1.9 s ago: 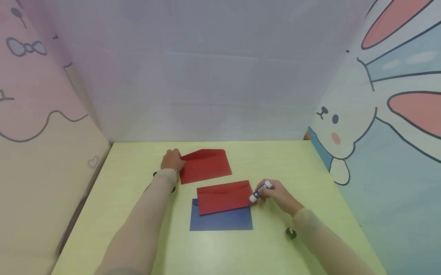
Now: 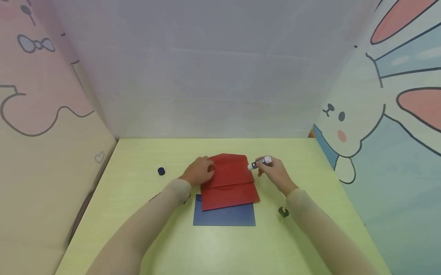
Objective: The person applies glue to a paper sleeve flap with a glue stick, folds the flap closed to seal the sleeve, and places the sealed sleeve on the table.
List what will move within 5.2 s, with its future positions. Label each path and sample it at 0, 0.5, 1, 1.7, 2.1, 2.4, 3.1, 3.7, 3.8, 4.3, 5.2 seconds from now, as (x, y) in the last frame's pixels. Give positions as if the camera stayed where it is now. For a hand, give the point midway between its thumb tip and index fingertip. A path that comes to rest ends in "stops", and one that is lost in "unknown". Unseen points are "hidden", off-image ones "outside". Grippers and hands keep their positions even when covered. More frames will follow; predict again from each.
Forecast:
glue stick: (259, 163) (230, 157) (222, 160) (225, 160) (230, 160) (233, 160) (225, 160) (223, 162) (225, 162) (231, 162) (224, 159)
left hand: (212, 170) (216, 184) stops
right hand: (254, 163) (226, 160) (219, 165) (222, 165) (226, 166) (229, 165) (218, 162) (218, 164) (219, 164) (226, 164) (219, 162)

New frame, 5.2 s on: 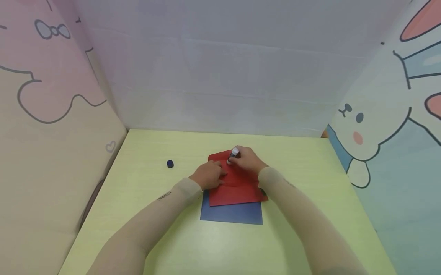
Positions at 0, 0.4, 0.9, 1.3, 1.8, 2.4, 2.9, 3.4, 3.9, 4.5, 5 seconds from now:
glue stick: (233, 156) (230, 157) (235, 156) (242, 156) (243, 154) (229, 157) (236, 157) (243, 157) (236, 154) (227, 156) (238, 156)
right hand: (229, 159) (227, 161) (232, 161) (238, 161) (239, 157) (227, 161) (234, 161) (241, 161) (233, 159) (226, 160) (235, 160)

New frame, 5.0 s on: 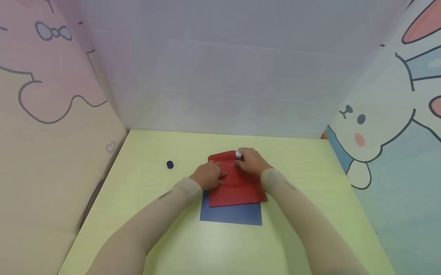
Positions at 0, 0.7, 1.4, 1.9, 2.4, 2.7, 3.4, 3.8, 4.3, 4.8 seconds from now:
glue stick: (238, 157) (245, 153) (227, 159) (235, 158) (240, 158) (243, 155) (229, 160) (234, 160) (239, 159) (244, 157)
right hand: (236, 161) (241, 156) (226, 163) (233, 163) (237, 163) (238, 158) (226, 164) (231, 164) (236, 163) (239, 158)

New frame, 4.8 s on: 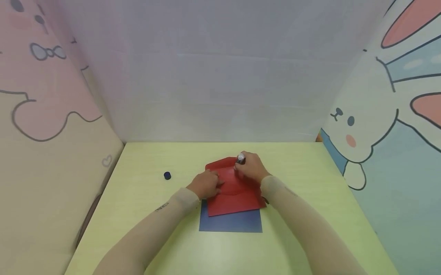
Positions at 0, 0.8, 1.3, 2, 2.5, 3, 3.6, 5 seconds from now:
glue stick: (240, 162) (229, 166) (237, 165) (248, 159) (267, 161) (283, 163) (280, 164) (276, 166)
left hand: (220, 188) (221, 189) (221, 189) (220, 189) (226, 172) (226, 178) (226, 171) (217, 170)
right hand: (235, 164) (226, 170) (234, 169) (243, 160) (261, 161) (277, 162) (273, 163) (269, 165)

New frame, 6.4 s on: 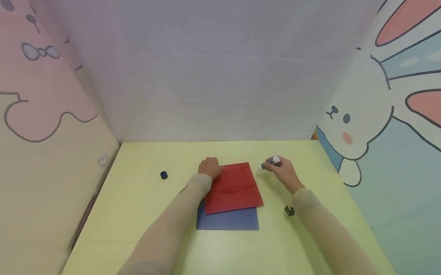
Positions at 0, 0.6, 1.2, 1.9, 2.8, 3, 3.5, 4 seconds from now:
left hand: (220, 171) (224, 168) (229, 173) (217, 168) (229, 172) (226, 172) (218, 170) (228, 169)

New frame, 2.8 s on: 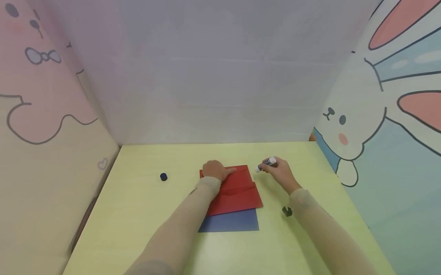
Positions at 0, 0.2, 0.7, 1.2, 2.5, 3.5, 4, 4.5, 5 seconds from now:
left hand: (227, 173) (225, 173) (217, 172) (226, 170) (222, 172) (229, 173) (218, 170) (225, 171) (229, 173)

